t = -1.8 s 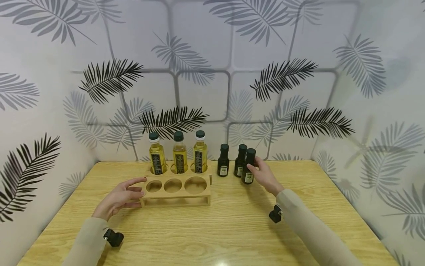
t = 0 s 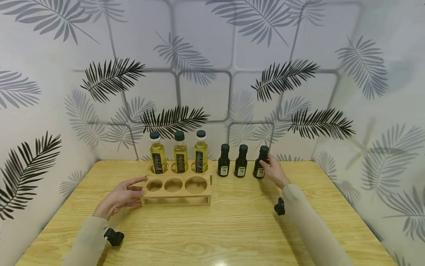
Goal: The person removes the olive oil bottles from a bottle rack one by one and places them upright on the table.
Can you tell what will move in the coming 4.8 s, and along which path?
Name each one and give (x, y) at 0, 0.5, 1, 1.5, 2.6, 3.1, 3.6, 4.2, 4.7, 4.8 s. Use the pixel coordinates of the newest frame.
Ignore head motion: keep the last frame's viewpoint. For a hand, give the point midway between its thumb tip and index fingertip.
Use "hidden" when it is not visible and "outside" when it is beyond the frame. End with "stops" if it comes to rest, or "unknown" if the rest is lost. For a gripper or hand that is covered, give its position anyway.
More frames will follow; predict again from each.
right hand: (259, 154) (259, 154) (260, 155) (260, 154) (235, 164) (218, 161) (211, 156) (206, 150) stops

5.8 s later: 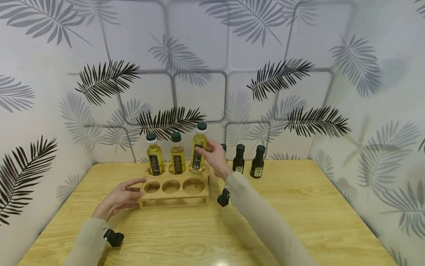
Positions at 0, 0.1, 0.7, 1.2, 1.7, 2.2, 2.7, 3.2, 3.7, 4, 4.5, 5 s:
olive oil bottle with white collar: (199, 149) (200, 146) (209, 147) (218, 150) (222, 155) (225, 162) stops
right hand: (202, 142) (203, 140) (213, 140) (221, 143) (225, 149) (228, 156) (228, 157) (227, 156) (227, 156) (227, 157) (227, 157) (229, 152)

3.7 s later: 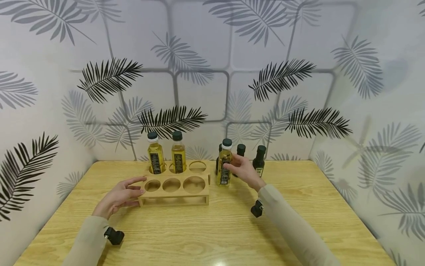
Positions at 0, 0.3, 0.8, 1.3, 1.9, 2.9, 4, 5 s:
right hand: (228, 156) (228, 156) (227, 157) (230, 152) (227, 154) (195, 164) (185, 149) (183, 146)

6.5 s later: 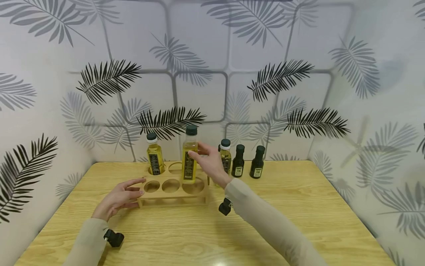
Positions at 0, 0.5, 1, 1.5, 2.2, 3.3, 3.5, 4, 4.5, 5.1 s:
olive oil bottle with green cap: (190, 155) (199, 156) (204, 159) (211, 160) (223, 160) (242, 157) (243, 160) (242, 163) stops
right hand: (193, 145) (203, 145) (208, 148) (214, 150) (226, 151) (243, 148) (244, 149) (244, 153) stops

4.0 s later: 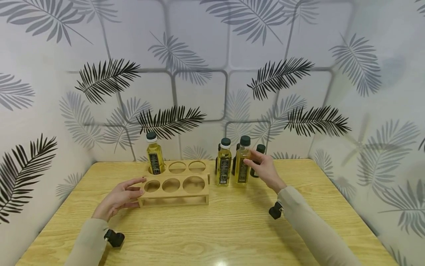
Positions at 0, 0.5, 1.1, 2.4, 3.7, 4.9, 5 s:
right hand: (244, 152) (245, 155) (245, 155) (249, 151) (224, 164) (192, 167) (191, 168)

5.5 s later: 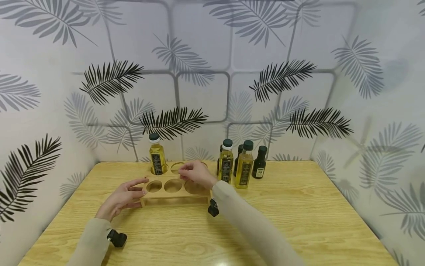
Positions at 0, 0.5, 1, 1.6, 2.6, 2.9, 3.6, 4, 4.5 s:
olive oil bottle with white collar: (157, 156) (157, 156) (157, 156) (158, 156) (158, 156) (159, 154) (169, 148) (177, 155) (193, 161)
right hand: (182, 169) (172, 161) (169, 151) (163, 146) (163, 148) (165, 144) (175, 139) (183, 143) (199, 148)

